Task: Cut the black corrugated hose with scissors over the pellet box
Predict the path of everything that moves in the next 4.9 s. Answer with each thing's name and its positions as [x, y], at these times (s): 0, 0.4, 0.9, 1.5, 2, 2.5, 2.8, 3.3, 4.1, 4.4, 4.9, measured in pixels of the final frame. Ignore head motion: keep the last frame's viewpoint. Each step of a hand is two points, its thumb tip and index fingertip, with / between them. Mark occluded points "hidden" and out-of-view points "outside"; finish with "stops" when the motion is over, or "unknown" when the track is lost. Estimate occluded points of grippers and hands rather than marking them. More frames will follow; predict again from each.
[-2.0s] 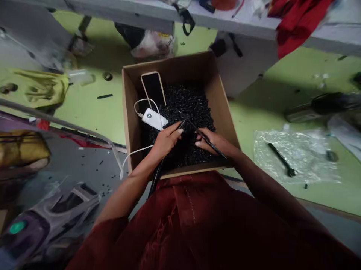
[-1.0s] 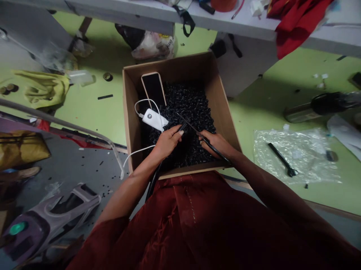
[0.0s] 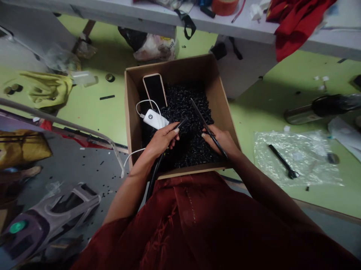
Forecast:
black corrugated hose: [159, 160] [162, 159] [164, 158] [164, 158] [159, 168] [157, 172] [156, 173] [154, 175] [152, 178] [152, 181] [151, 182]
large black-handled scissors: [206, 127] [201, 137] [204, 129] [204, 129] [202, 132] [202, 132] [201, 132] [200, 134] [199, 133] [200, 135] [200, 136]
left hand: [179, 130]/[181, 124] [179, 125]/[180, 127] [178, 123]/[180, 124] [179, 124]/[181, 119] [177, 129]/[181, 124] [179, 132]/[181, 124] [179, 133]/[181, 124] [178, 134]/[180, 127] stops
right hand: [204, 135]/[202, 131] [199, 142]/[196, 137] [201, 137]/[201, 130] [200, 138]/[200, 129] [199, 141]/[199, 135] [198, 142]/[198, 135] [200, 141]/[199, 137] [204, 141]/[200, 139] stops

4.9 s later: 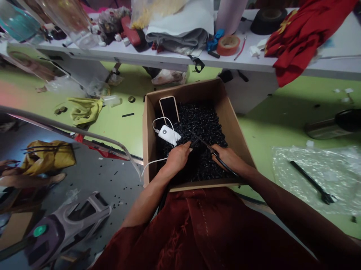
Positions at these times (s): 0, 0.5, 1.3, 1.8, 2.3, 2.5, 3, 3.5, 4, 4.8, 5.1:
black corrugated hose: [165, 194] [170, 180] [177, 172] [178, 169] [178, 169] [178, 170] [175, 175] [174, 179] [172, 182] [169, 184] [168, 186]
large black-handled scissors: [212, 150] [217, 141] [215, 142] [216, 141] [213, 146] [216, 144] [214, 146] stops
left hand: [190, 150]/[191, 144] [191, 146]/[193, 140] [195, 144]/[194, 136] [190, 140]/[193, 139] [192, 141]/[195, 140] [192, 140]/[195, 140] [192, 141]/[192, 136] [195, 146]/[195, 139] [195, 148]/[196, 140] [194, 149]/[196, 142] [192, 149]/[193, 143]
right hand: [214, 155]/[212, 154] [216, 148]/[214, 146] [214, 149]/[214, 144] [215, 148]/[215, 143] [212, 151]/[210, 143] [213, 149]/[213, 141] [210, 155]/[210, 146] [209, 156]/[208, 147] [210, 155]/[210, 152] [215, 155]/[212, 154] [215, 155]/[212, 154]

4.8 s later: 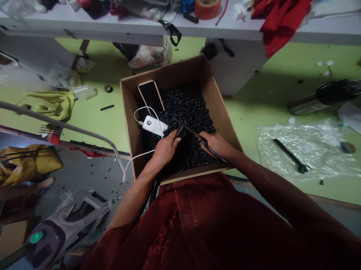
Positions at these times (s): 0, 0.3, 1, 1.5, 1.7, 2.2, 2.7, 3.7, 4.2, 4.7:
black corrugated hose: [156, 179] [156, 180] [162, 165] [163, 163] [164, 162] [164, 164] [163, 165] [163, 165] [161, 169] [160, 170]
large black-handled scissors: [200, 138] [199, 136] [204, 130] [204, 130] [205, 128] [205, 128] [203, 131] [202, 134] stops
left hand: [180, 140]/[181, 132] [178, 139]/[179, 133] [180, 135]/[182, 132] [177, 131]/[181, 128] [177, 132]/[181, 129] [180, 135]/[181, 132] [178, 133]/[180, 130] [180, 134]/[181, 126] [181, 136]/[183, 127] [182, 137]/[183, 129]
right hand: [202, 143]/[200, 142] [203, 143]/[200, 142] [203, 137]/[201, 131] [203, 135]/[203, 130] [204, 134]/[204, 128] [204, 135]/[203, 128] [200, 138]/[199, 129] [197, 142]/[197, 135] [197, 146]/[195, 136] [203, 142]/[199, 139]

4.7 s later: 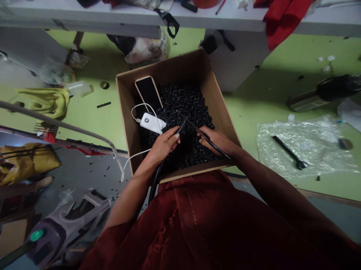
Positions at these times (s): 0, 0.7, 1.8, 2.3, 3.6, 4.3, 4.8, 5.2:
black corrugated hose: [159, 168] [160, 165] [162, 162] [168, 165] [169, 155] [169, 153] [168, 150] [156, 162]
large black-handled scissors: [201, 133] [202, 130] [202, 129] [203, 126] [207, 107] [211, 104] [199, 104] [199, 105]
left hand: [180, 135]/[182, 127] [176, 131]/[177, 129] [179, 130]/[174, 132] [189, 148]/[192, 138] [172, 163]/[177, 152] [184, 146]/[182, 128] [189, 133]/[187, 129] [174, 121]/[176, 125]
right hand: [202, 140]/[197, 137] [202, 136]/[199, 134] [200, 135]/[200, 129] [200, 134]/[200, 128] [197, 118]/[199, 114] [203, 118]/[205, 111] [193, 116]/[195, 109] [192, 115]/[194, 108]

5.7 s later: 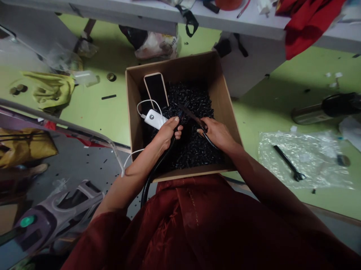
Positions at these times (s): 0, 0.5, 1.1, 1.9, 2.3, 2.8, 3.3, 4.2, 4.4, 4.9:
left hand: [180, 118]/[180, 121] [174, 112]/[176, 112] [185, 118]/[186, 117] [184, 121]/[186, 118] [182, 122]/[184, 119] [180, 125]/[182, 123] [178, 126]/[179, 122] [176, 114]/[177, 113] [178, 113]/[178, 115] [180, 114]/[182, 112]
right hand: [199, 130]/[199, 123] [194, 131]/[195, 124] [194, 130]/[197, 122] [203, 129]/[200, 125] [204, 130]/[202, 128] [203, 133]/[203, 129] [202, 132]/[202, 128] [200, 128]/[200, 125] [199, 127]/[200, 122] [194, 131]/[196, 122]

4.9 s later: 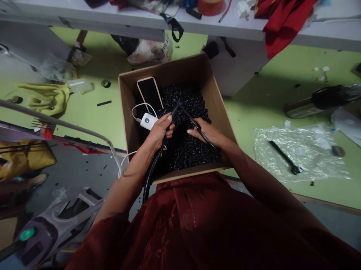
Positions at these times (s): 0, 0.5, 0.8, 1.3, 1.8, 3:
left hand: [174, 116]/[176, 114] [178, 121]/[180, 115] [178, 122]/[180, 116] [177, 126]/[178, 122] [176, 130]/[176, 128] [181, 123]/[181, 117]
right hand: [189, 132]/[190, 123] [188, 134]/[189, 124] [192, 131]/[191, 126] [195, 134]/[194, 132] [196, 131]/[197, 128] [192, 123]/[195, 128]

